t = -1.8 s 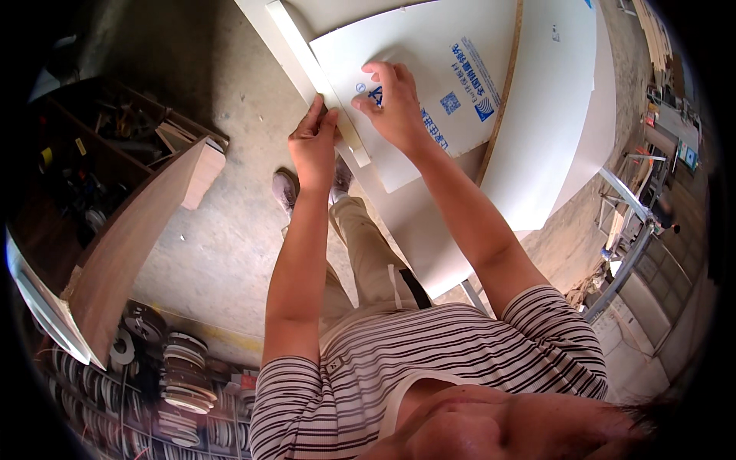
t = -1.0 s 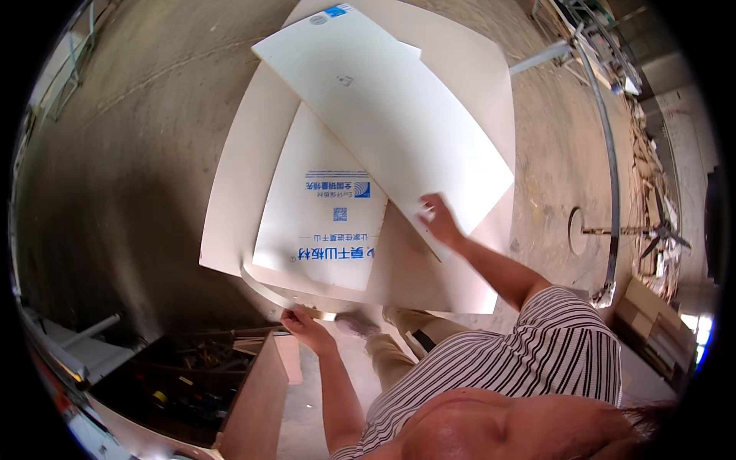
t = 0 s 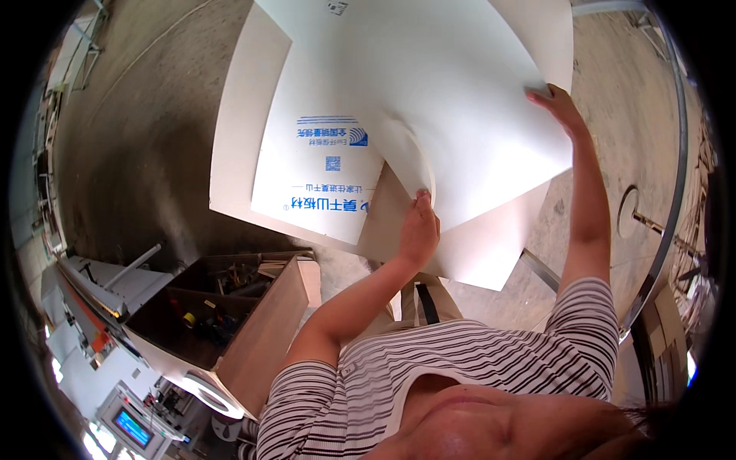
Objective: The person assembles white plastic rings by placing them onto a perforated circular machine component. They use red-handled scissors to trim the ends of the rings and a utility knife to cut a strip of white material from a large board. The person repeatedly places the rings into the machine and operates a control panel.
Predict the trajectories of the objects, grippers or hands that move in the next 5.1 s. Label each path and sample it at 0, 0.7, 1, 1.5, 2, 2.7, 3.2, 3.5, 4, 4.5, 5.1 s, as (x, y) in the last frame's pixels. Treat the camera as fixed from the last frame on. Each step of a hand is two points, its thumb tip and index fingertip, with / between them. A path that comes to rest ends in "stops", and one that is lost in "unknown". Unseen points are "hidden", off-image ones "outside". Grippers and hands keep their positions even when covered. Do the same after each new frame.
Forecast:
short cream edge-banding strip: (421, 161) (317, 196) (287, 236) (277, 263) (200, 226) (195, 167) (193, 169) (194, 170) (196, 168) (186, 181) (264, 203)
large white board with blue print: (443, 92) (327, 97) (319, 167) (330, 152) (328, 137) (352, 114) (367, 112) (325, 132) stops
left hand: (432, 210)/(425, 194) (316, 202)/(309, 180) (313, 243)/(310, 228) (284, 264)/(282, 257) (201, 226)/(198, 219) (196, 169)/(195, 164) (194, 172)/(192, 165) (195, 172)/(193, 164) (196, 171)/(195, 162) (193, 186)/(190, 179) (276, 247)/(278, 232)
right hand: (529, 96)/(534, 90) (472, 223)/(467, 202) (386, 270)/(374, 264) (402, 266)/(392, 251) (400, 258)/(387, 236) (399, 271)/(397, 238) (400, 263)/(406, 239) (277, 185)/(269, 175) (200, 168)/(188, 164) (257, 189)/(246, 178) (239, 208)/(243, 195)

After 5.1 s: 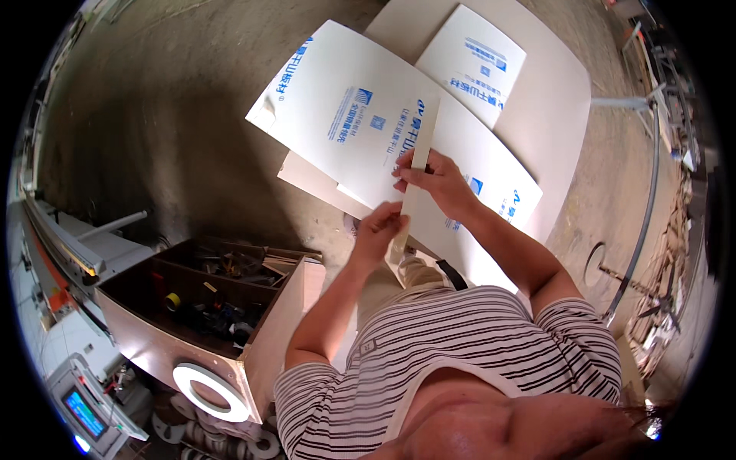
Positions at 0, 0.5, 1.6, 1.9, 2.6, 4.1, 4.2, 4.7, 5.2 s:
short cream edge-banding strip: (416, 178) (457, 203) (334, 115) (274, 132) (272, 142) (260, 148) (262, 150) (263, 150) (269, 146)
large white board with blue print: (397, 144) (397, 144) (397, 144) (397, 144) (386, 115) (386, 133) (388, 134) (393, 136) (398, 135)
left hand: (402, 220)/(407, 208) (411, 248)/(417, 239) (300, 136)/(297, 138) (277, 98)/(281, 98) (318, 56)/(324, 66) (314, 59)/(320, 68) stops
right hand: (404, 174)/(398, 165) (488, 174)/(477, 168) (321, 123)/(324, 112) (295, 139)/(300, 136) (261, 131)/(263, 134) (259, 147)/(263, 144) (258, 146)/(263, 143) (255, 144)/(256, 142) (260, 133)/(259, 140)

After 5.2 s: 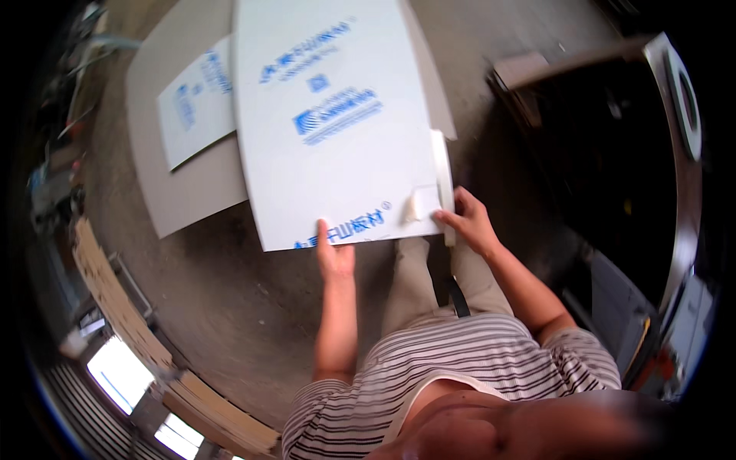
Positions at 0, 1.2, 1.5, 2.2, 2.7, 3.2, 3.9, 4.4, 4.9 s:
short cream edge-banding strip: (445, 190) (447, 179) (449, 179) (452, 178) (449, 168) (444, 163) (438, 179) (436, 185) (425, 204)
large white board with blue print: (316, 75) (326, 61) (330, 60) (330, 58) (327, 62) (292, 92) (307, 102) (311, 108) (314, 104)
left hand: (320, 219)/(327, 207) (258, 188)/(254, 192) (264, 161)/(269, 171) (268, 151)/(272, 164) (263, 155)/(270, 169) (269, 200)/(276, 199) (273, 223)/(278, 224) (265, 221)/(271, 224) (267, 215)/(277, 216)
right hand: (438, 211)/(447, 207) (436, 208)/(435, 193) (437, 206)/(436, 192) (438, 207)/(436, 191) (437, 187)/(439, 187) (440, 175)/(435, 177) (442, 186)/(448, 200) (439, 191)/(448, 204) (426, 207)/(428, 215)

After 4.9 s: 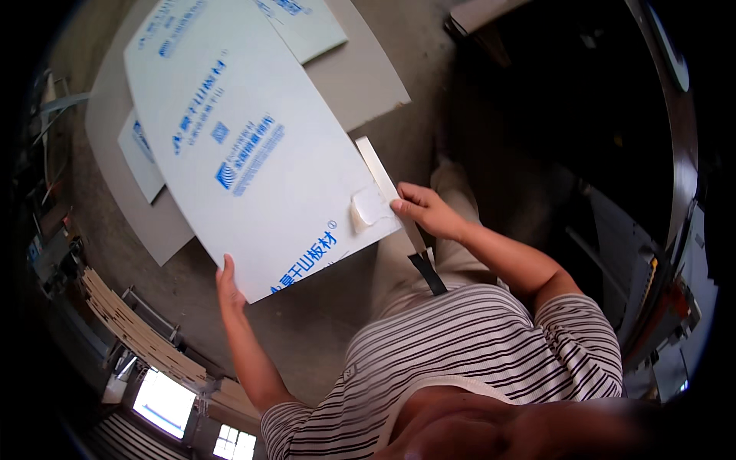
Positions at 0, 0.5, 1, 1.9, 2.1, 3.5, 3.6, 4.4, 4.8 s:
short cream edge-banding strip: (392, 198) (383, 179) (413, 146) (650, 146) (642, 76) (306, 197) (289, 224) (297, 210) (290, 309)
large white board with blue print: (216, 115) (208, 119) (179, 93) (158, 86) (158, 86) (158, 86) (158, 86) (181, 72) (159, 107)
white edge-banding roll: hidden hidden hidden hidden hidden outside outside (478, 155) (472, 159)
left hand: (221, 253)/(236, 245) (237, 234)/(250, 233) (225, 214)/(237, 221) (453, 194)/(441, 149) (607, 150)/(578, 139) (311, 174)/(333, 158) (290, 196)/(307, 183) (279, 188)/(295, 187) (271, 288)/(284, 285)
right hand: (394, 202)/(400, 210) (382, 189)/(390, 192) (377, 108)/(385, 110) (670, 138)/(658, 90) (668, 94)/(649, 55) unknown

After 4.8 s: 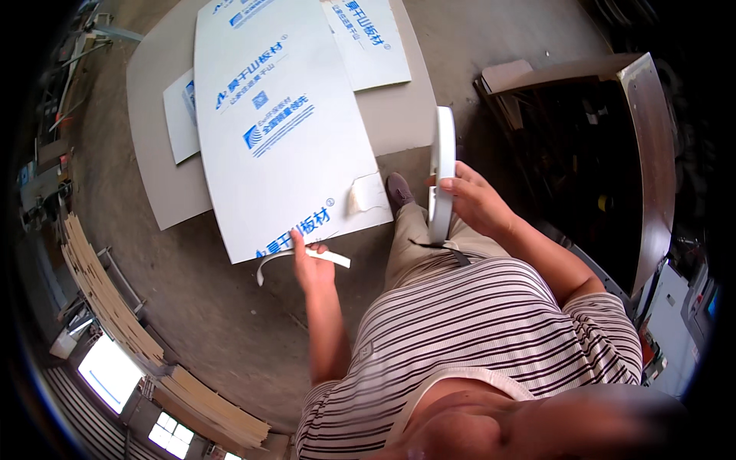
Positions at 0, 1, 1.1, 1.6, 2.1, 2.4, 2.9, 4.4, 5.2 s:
short cream edge-banding strip: (299, 251) (296, 261) (296, 260) (297, 260) (297, 261) (297, 259) (304, 243) outside hidden
large white board with blue print: (262, 86) (264, 98) (264, 99) (268, 106) (267, 105) (263, 100) (261, 86) outside hidden
white edge-banding roll: (442, 175) (391, 200) (391, 199) (388, 200) (388, 201) (397, 202) (520, 197) hidden hidden
left hand: (292, 231)/(301, 232) (286, 240)/(297, 241) (287, 239)/(298, 240) (290, 238)/(300, 241) (291, 238)/(301, 242) (293, 237)/(303, 242) (304, 224)/(314, 230) outside unknown
right hand: (444, 179)/(434, 174) (393, 199)/(380, 203) (392, 200)/(380, 203) (387, 208)/(382, 208) (376, 189)/(384, 210) (396, 200)/(396, 211) (543, 215)/(530, 198) unknown

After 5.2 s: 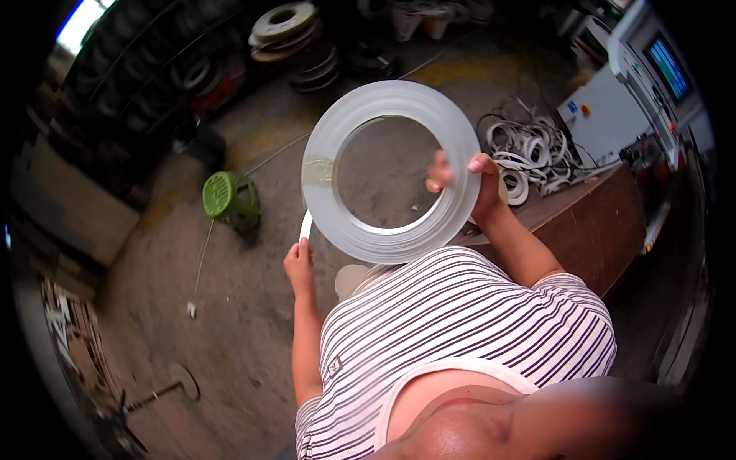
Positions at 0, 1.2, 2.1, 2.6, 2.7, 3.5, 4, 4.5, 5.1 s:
white edge-banding roll: (391, 171) outside outside outside outside outside (605, 15) stops
thin cream edge-banding roll: hidden hidden (616, 50) (616, 50) (616, 50) (617, 65) (617, 55) stops
left hand: (305, 239)/(313, 248) outside outside outside outside outside (600, 5)/(600, 8) (604, 10)/(604, 13) (620, 18)/(617, 19)
right hand: (477, 166)/(442, 160) outside/(495, 1) outside outside outside/(577, 2) (619, 58)/(624, 64) (609, 50)/(615, 51) stops

